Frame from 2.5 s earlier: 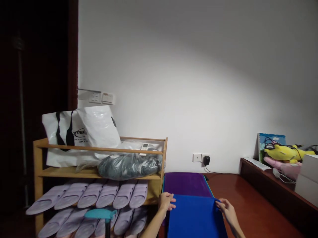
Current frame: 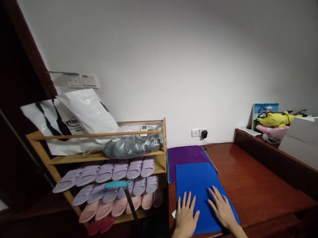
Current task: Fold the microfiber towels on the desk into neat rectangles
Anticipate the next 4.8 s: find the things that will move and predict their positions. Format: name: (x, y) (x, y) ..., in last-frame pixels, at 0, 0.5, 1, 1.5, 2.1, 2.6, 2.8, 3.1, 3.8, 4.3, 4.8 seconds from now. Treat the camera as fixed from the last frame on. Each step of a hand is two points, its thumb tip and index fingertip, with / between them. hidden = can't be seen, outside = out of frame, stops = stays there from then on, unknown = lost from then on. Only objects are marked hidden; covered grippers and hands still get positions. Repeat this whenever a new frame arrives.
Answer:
blue microfiber towel: (202, 194) (202, 194) (201, 193) (197, 183) (197, 182) (197, 183) (196, 183) (196, 182) (196, 181) stops
left hand: (199, 212)/(196, 196) (199, 212)/(196, 195) (198, 213)/(195, 196) (186, 183)/(184, 173) (186, 184)/(184, 173) (186, 184)/(184, 173) (186, 185)/(184, 174) (186, 185)/(184, 174) (186, 184)/(184, 174) (184, 182)/(182, 172) (187, 183)/(184, 173)

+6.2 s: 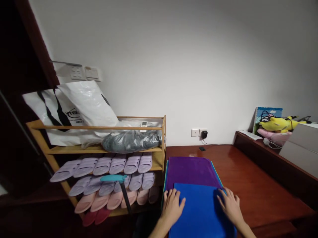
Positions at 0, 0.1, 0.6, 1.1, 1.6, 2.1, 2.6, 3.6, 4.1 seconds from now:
blue microfiber towel: (201, 212) (200, 212) (199, 207) (202, 207) (205, 221) (204, 218) (200, 215) (199, 204) (200, 188)
left hand: (182, 197)/(181, 192) (180, 189)/(181, 182) (177, 186)/(177, 184) (171, 188)/(171, 184) (159, 202)/(161, 196) (160, 202)/(162, 197) (170, 202)/(172, 196) (158, 193)/(159, 189) (168, 164)/(168, 166)
right hand: (217, 197)/(217, 191) (217, 191)/(214, 184) (219, 189)/(219, 188) (232, 194)/(235, 192) (249, 207)/(245, 205) (245, 206)/(249, 200) (229, 196)/(232, 185) (240, 195)/(237, 191) (232, 170)/(230, 169)

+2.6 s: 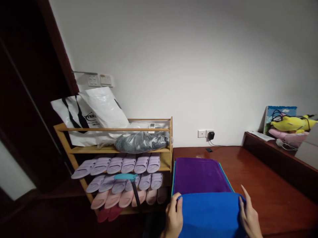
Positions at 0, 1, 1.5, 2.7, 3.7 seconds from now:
blue microfiber towel: (210, 216) (209, 204) (210, 188) (200, 176) (197, 173)
left hand: (180, 201)/(182, 195) (168, 191)/(169, 187) (177, 164)/(177, 165) (184, 157)/(181, 154) (188, 165)/(186, 160)
right hand: (239, 198)/(243, 187) (251, 197)/(248, 193) (242, 171)/(240, 170) (218, 162)/(218, 157) (203, 166)/(206, 161)

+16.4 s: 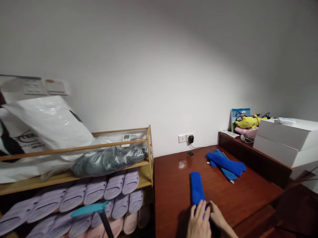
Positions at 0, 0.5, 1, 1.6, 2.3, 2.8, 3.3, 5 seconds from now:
blue microfiber towel: (198, 192) (194, 194) (193, 201) (200, 194) (198, 208) (203, 206) (207, 204) (203, 198)
left hand: (206, 224)/(209, 206) (192, 226)/(193, 208) (178, 213)/(177, 204) (205, 213)/(210, 202) (178, 203)/(182, 197) (183, 214)/(185, 198) (200, 209)/(199, 195) unknown
right hand: (205, 208)/(205, 206) (197, 207)/(197, 206) (205, 203)/(203, 198) (216, 208)/(212, 196) (211, 215)/(210, 199) (227, 218)/(224, 200) (215, 198)/(218, 188) (214, 187)/(217, 178)

